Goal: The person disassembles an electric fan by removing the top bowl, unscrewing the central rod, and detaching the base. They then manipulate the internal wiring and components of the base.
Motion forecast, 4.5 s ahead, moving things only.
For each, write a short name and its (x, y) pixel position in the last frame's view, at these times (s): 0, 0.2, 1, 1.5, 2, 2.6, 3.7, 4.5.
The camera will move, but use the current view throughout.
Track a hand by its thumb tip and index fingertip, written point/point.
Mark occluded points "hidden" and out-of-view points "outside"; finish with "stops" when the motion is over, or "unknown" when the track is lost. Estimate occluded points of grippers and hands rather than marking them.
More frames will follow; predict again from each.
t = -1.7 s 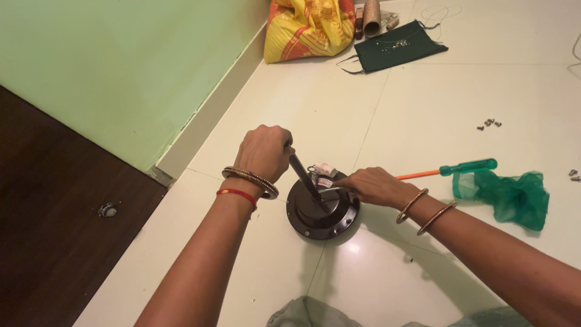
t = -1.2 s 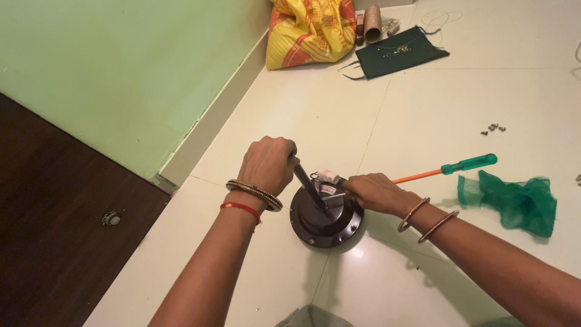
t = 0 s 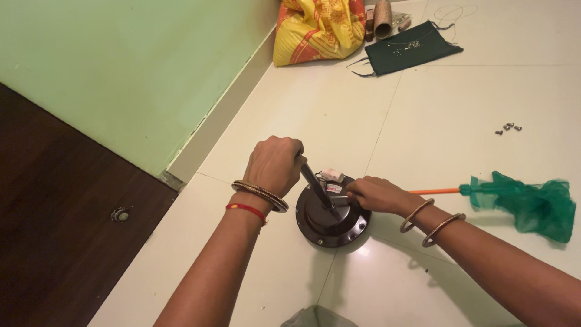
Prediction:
orange screwdriver with green handle: (425, 192) (428, 195) (432, 197) (427, 186) (426, 182) (427, 188) (428, 206) (437, 207)
right hand: (351, 195)/(358, 201) (347, 194)/(345, 198) (360, 199)/(352, 196) (354, 198)/(347, 196) (352, 197)/(356, 197) (348, 192)/(350, 195) (350, 201)/(349, 200) (406, 197)/(412, 188)

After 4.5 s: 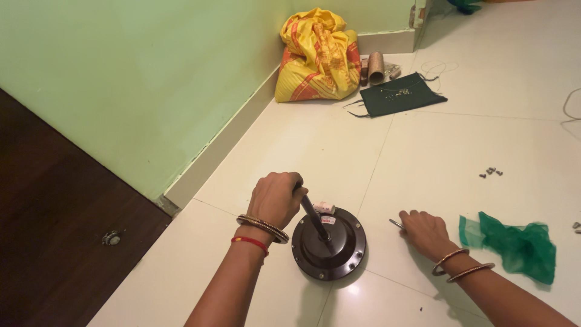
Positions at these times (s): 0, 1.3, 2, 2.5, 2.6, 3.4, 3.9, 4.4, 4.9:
left hand: (304, 190)/(299, 189) (336, 267)/(317, 233) (339, 264)/(318, 226) (338, 265)/(317, 224) (337, 265)/(317, 223) stops
right hand: (402, 233)/(407, 224) (313, 191)/(325, 191) (313, 213)/(307, 199) (315, 218)/(317, 209) (313, 223)/(319, 209) (320, 221)/(329, 214) (319, 221)/(329, 213) (320, 219)/(328, 214) (317, 218)/(317, 210)

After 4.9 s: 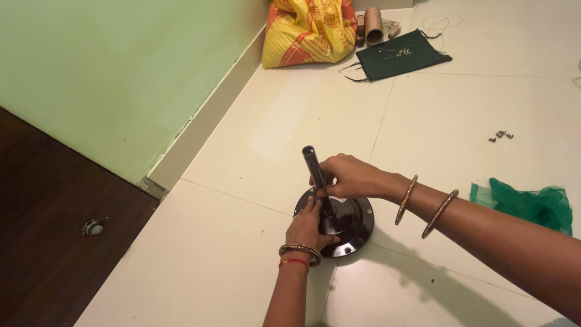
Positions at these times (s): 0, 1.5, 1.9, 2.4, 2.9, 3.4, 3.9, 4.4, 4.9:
left hand: (337, 245)/(317, 200) (328, 199)/(313, 183) (333, 239)/(307, 201) (331, 242)/(308, 201) stops
right hand: (318, 194)/(317, 185) (310, 172)/(304, 156) (299, 163)/(310, 154) (300, 167)/(295, 151) (319, 150)/(301, 156) (297, 164)/(313, 159) (315, 168)/(312, 168) (313, 162)/(307, 159) (310, 168)/(298, 167)

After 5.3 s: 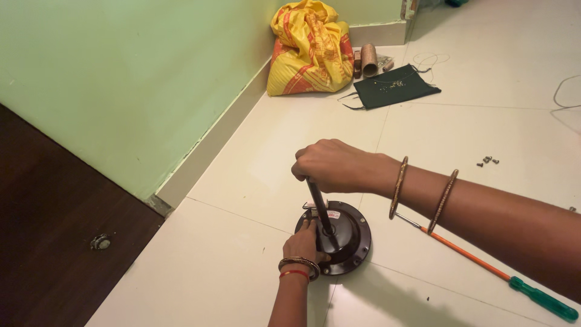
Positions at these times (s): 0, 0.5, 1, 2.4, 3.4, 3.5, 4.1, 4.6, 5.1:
black fan rod: (318, 200) (317, 205) (318, 203) (318, 202) (314, 183) (318, 184) (201, 265) outside outside
round dark fan motor base: (333, 238) (333, 238) (333, 237) (333, 239) (328, 239) (330, 238) (319, 233) stops
left hand: (327, 262)/(312, 219) (327, 263)/(311, 220) (326, 262)/(311, 219) (325, 263)/(312, 220) (322, 257)/(304, 222) (313, 243)/(300, 218) (167, 322)/(171, 306) outside outside
right hand: (316, 177)/(309, 179) (304, 194)/(319, 183) (317, 186)/(310, 187) (320, 180)/(313, 186) (322, 155)/(308, 155) (328, 152)/(314, 148) (230, 221)/(229, 211) outside outside

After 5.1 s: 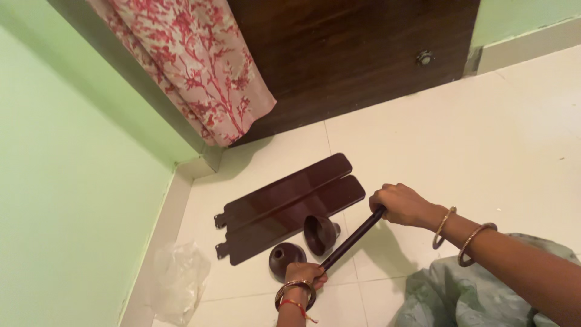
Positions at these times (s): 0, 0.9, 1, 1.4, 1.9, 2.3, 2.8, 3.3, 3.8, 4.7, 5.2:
black fan rod: (350, 241) (345, 262) (345, 259) (349, 252) hidden hidden hidden hidden hidden hidden hidden
left hand: (322, 268)/(323, 269) (317, 280)/(314, 285) (318, 277)/(315, 284) (329, 268)/(314, 264) (500, 167)/(478, 158) outside outside outside outside outside outside
right hand: (386, 214)/(379, 213) (384, 237)/(378, 238) (383, 234)/(375, 233) (412, 223)/(407, 213) outside outside outside outside outside outside outside

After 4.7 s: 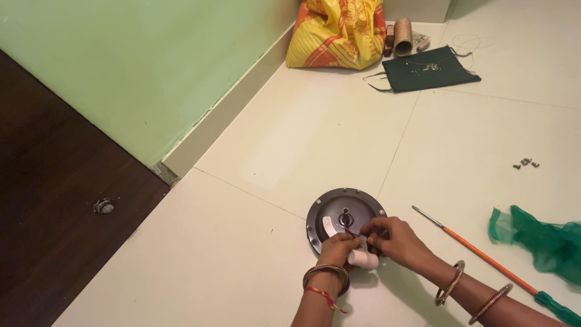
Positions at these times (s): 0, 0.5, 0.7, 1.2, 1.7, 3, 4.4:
orange screwdriver with green handle: (495, 264) (495, 264) (495, 264) (495, 264) (495, 264) (495, 264) (508, 267)
left hand: (356, 238)/(356, 237) (358, 242)/(359, 237) (356, 242)/(357, 238) (356, 240)/(359, 237) (352, 238)/(356, 235) (355, 253)/(357, 239) (353, 250)/(353, 239)
right hand: (371, 239)/(365, 237) (370, 237)/(370, 233) (370, 237)/(363, 228) (375, 246)/(368, 235) (381, 238)/(374, 238) (368, 250)/(367, 251) (459, 243)/(456, 238)

